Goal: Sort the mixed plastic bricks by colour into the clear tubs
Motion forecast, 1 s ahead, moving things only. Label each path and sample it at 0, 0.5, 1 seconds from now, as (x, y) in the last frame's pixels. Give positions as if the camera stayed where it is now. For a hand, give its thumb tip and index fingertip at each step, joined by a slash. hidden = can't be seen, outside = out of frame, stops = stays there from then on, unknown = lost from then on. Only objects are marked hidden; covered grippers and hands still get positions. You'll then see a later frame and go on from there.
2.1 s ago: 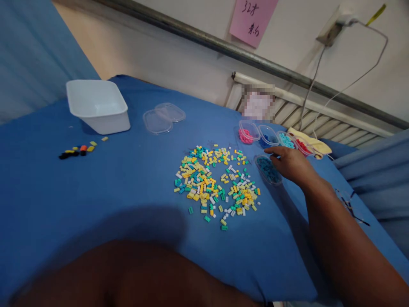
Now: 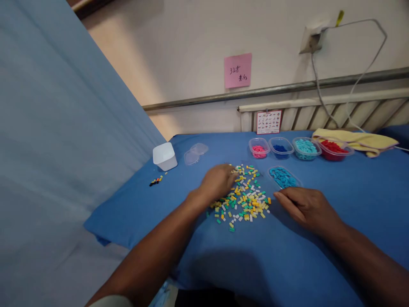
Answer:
left hand: (238, 175)/(236, 170) (219, 165)/(222, 165) (222, 166)/(228, 164)

